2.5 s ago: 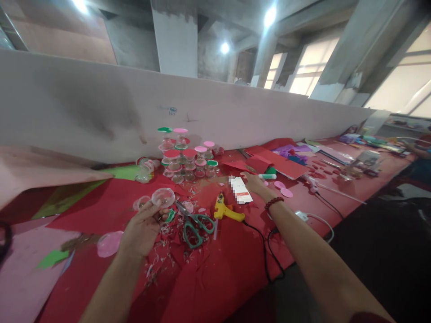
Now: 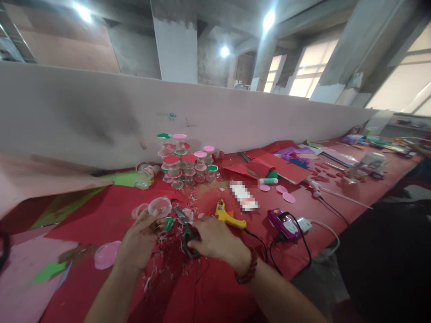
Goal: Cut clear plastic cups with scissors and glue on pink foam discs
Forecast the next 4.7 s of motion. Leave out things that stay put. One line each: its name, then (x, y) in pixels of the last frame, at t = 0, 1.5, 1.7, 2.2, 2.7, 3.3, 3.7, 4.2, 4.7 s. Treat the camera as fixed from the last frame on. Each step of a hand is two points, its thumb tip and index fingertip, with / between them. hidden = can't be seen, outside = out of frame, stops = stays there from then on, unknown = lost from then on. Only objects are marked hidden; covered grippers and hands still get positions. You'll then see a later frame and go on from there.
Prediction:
clear plastic cup: (160, 208) (154, 209) (154, 211) (154, 209) (152, 211) (150, 210) (156, 210) stops
green-handled scissors: (187, 229) (184, 214) (185, 213) (187, 214) (184, 218) (182, 220) (186, 215) (185, 223) (186, 221)
left hand: (159, 215)/(157, 207) (162, 215)/(153, 204) (161, 217)/(154, 204) (156, 213)/(154, 205) (150, 211)/(150, 202) (147, 212)/(149, 200) (154, 214)/(154, 203) (153, 213)/(153, 200) (156, 213)/(157, 203)
right hand: (190, 244)/(194, 231) (190, 218)/(186, 203) (191, 217)/(185, 202) (191, 217)/(184, 204) (184, 223)/(181, 220) (177, 230)/(177, 221) (189, 220)/(184, 211) (177, 230)/(179, 227) (177, 231)/(181, 225)

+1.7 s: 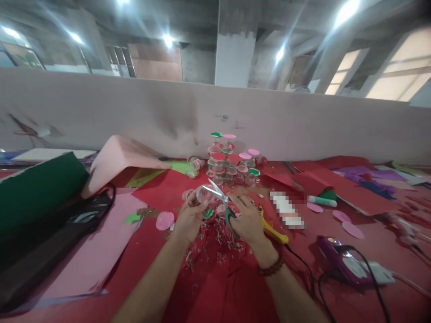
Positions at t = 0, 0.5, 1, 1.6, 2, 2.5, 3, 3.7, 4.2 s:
clear plastic cup: (203, 195) (204, 193) (202, 194) (200, 193) (205, 194) (204, 193) (206, 195) (212, 197) (196, 188)
green-handled scissors: (227, 205) (228, 206) (226, 209) (225, 210) (228, 207) (227, 213) (229, 211) (233, 209) (231, 204)
left hand: (208, 201)/(204, 189) (205, 197)/(204, 189) (201, 194)/(201, 186) (199, 194)/(201, 185) (204, 197)/(205, 188) (203, 196)/(204, 186) (205, 197)/(206, 188) (215, 207)/(210, 188) (200, 194)/(191, 184)
right hand: (231, 211)/(227, 196) (231, 211)/(225, 197) (224, 214)/(221, 211) (219, 218)/(218, 210) (229, 213)/(225, 203) (218, 218)/(219, 216) (219, 218)/(222, 215) (228, 206)/(229, 214) (227, 211)/(230, 199)

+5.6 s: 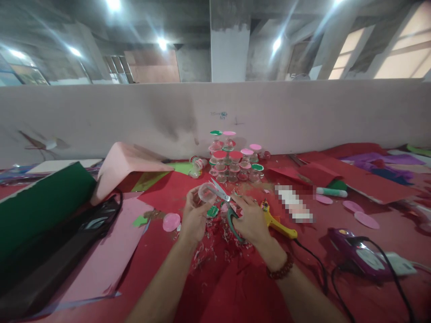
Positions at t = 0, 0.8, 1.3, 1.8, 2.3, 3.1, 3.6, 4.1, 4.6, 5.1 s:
right hand: (234, 211)/(229, 196) (230, 210)/(227, 209) (231, 210)/(228, 199) (229, 212)/(226, 200) (227, 213)/(225, 210) (224, 214)/(227, 201) (225, 213)/(225, 212) (229, 204)/(230, 209) (229, 211)/(229, 196) (224, 215)/(224, 215)

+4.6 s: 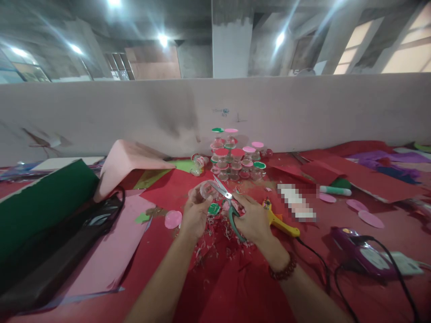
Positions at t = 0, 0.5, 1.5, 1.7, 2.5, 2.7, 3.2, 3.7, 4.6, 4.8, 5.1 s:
left hand: (214, 197)/(207, 184) (213, 197)/(207, 184) (215, 198)/(211, 184) (214, 197)/(209, 182) (210, 193)/(208, 183) (210, 194)/(207, 182) (207, 193)/(203, 181) stops
right hand: (230, 209)/(230, 193) (226, 212)/(226, 213) (233, 209)/(229, 198) (231, 207)/(229, 205) (233, 207)/(231, 194) (232, 209)/(230, 196) (231, 210)/(232, 193) (235, 206)/(229, 197) (238, 207)/(233, 194) (237, 208)/(231, 197) (232, 208)/(230, 205)

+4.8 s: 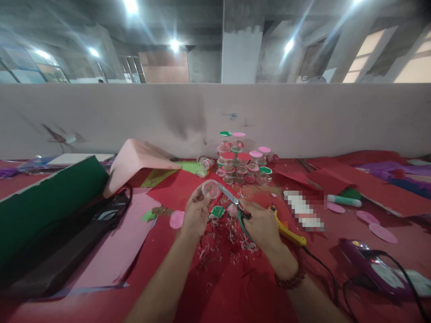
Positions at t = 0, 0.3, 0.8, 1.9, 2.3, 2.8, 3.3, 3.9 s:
clear plastic cup: (211, 190) (211, 189) (216, 192) (220, 195) (217, 193) stops
left hand: (212, 194)/(207, 184) (212, 193)/(206, 184) (222, 199)/(215, 185) (223, 201)/(219, 188) (217, 196)/(217, 187) (217, 195)/(217, 186) (214, 193)/(213, 187) (213, 193)/(213, 186)
right hand: (242, 212)/(237, 201) (238, 211)/(236, 209) (236, 214)/(237, 198) (239, 211)/(239, 196) (240, 212)/(237, 199) (231, 214)/(233, 220) (238, 212)/(239, 196) (228, 217)/(230, 218)

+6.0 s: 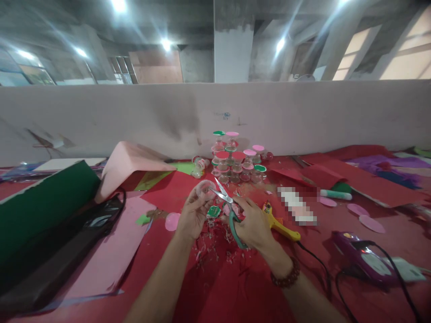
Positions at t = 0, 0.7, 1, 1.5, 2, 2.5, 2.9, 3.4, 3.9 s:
left hand: (206, 194)/(205, 184) (213, 198)/(207, 186) (212, 196)/(208, 186) (215, 198)/(208, 185) (216, 199)/(210, 186) (214, 197)/(210, 185) (212, 196)/(209, 186) (216, 201)/(212, 186) (214, 200)/(211, 187)
right hand: (231, 216)/(231, 198) (228, 215)/(227, 211) (226, 214)/(230, 222) (232, 213)/(233, 197) (235, 212)/(231, 201) (228, 211)/(231, 225) (230, 208)/(229, 218) (234, 212)/(232, 199) (233, 214)/(230, 203)

